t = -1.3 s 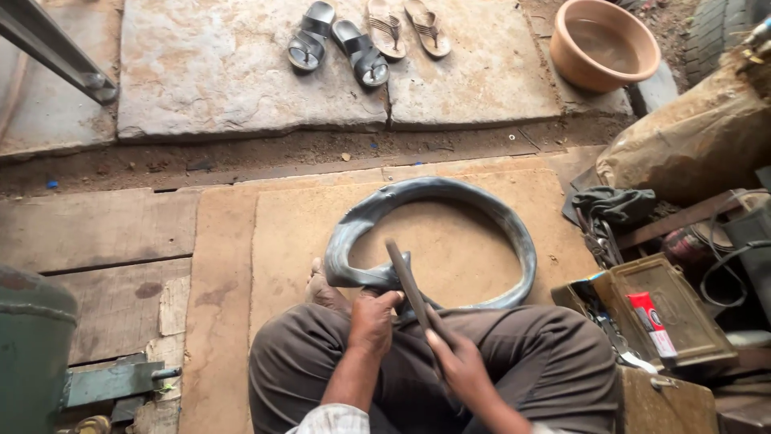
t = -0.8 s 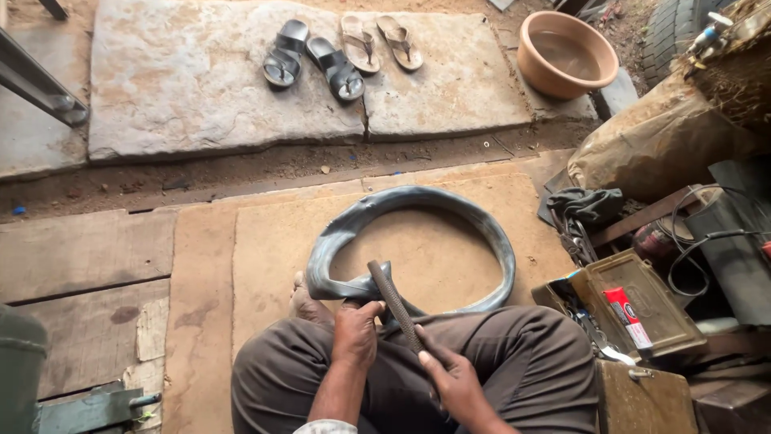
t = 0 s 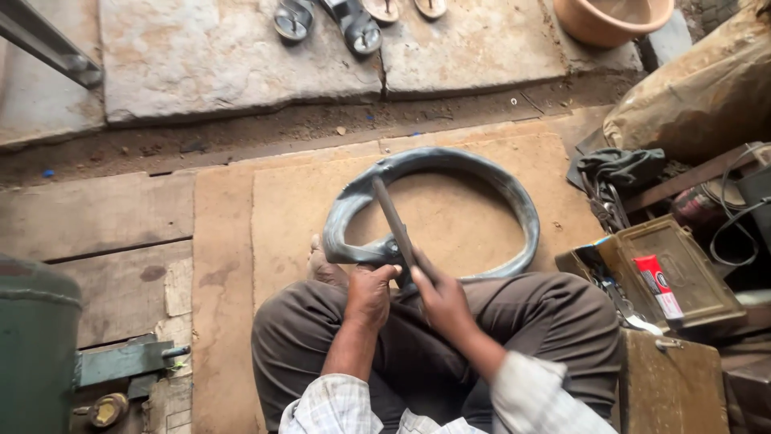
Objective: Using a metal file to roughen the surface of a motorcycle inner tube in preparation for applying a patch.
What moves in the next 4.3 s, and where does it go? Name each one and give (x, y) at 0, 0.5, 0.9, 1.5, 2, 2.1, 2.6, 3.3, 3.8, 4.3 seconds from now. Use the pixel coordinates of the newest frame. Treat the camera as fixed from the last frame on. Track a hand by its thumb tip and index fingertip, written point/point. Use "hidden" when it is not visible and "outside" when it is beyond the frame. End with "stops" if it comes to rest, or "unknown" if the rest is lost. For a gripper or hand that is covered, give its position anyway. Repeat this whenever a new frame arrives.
long metal file: (395, 224) (407, 258) (413, 250) (401, 236) (392, 199) (403, 223) (389, 200) (403, 219) (392, 195) (391, 216)
left hand: (398, 267)/(400, 256) (396, 265)/(397, 248) (399, 269)/(398, 260) (393, 266)/(393, 253) (394, 265)/(396, 254) (393, 266)/(392, 250) (391, 264)/(389, 247) (392, 266)/(387, 247) (393, 266)/(394, 256) (398, 269)/(400, 260)
right hand: (415, 272)/(414, 248) (430, 304)/(426, 280) (436, 292)/(432, 269) (428, 283)/(427, 259) (411, 240)/(410, 219) (430, 271)/(428, 251) (408, 248)/(407, 225) (427, 268)/(426, 247) (408, 235)/(407, 213) (408, 256)/(408, 236)

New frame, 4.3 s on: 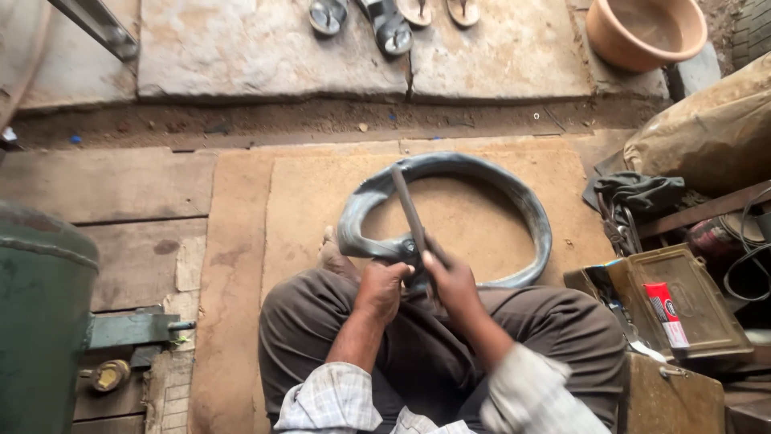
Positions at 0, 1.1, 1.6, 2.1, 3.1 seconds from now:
long metal file: (411, 215) (419, 258) (457, 256) (452, 247) (435, 247)
left hand: (411, 268)/(414, 259) (411, 267)/(415, 252) (417, 262)/(417, 246) (398, 239)/(406, 233) (394, 245)/(406, 246)
right hand: (424, 255)/(424, 237) (441, 304)/(438, 285) (455, 273)/(450, 270) (451, 266)/(446, 267) (452, 294)/(438, 284)

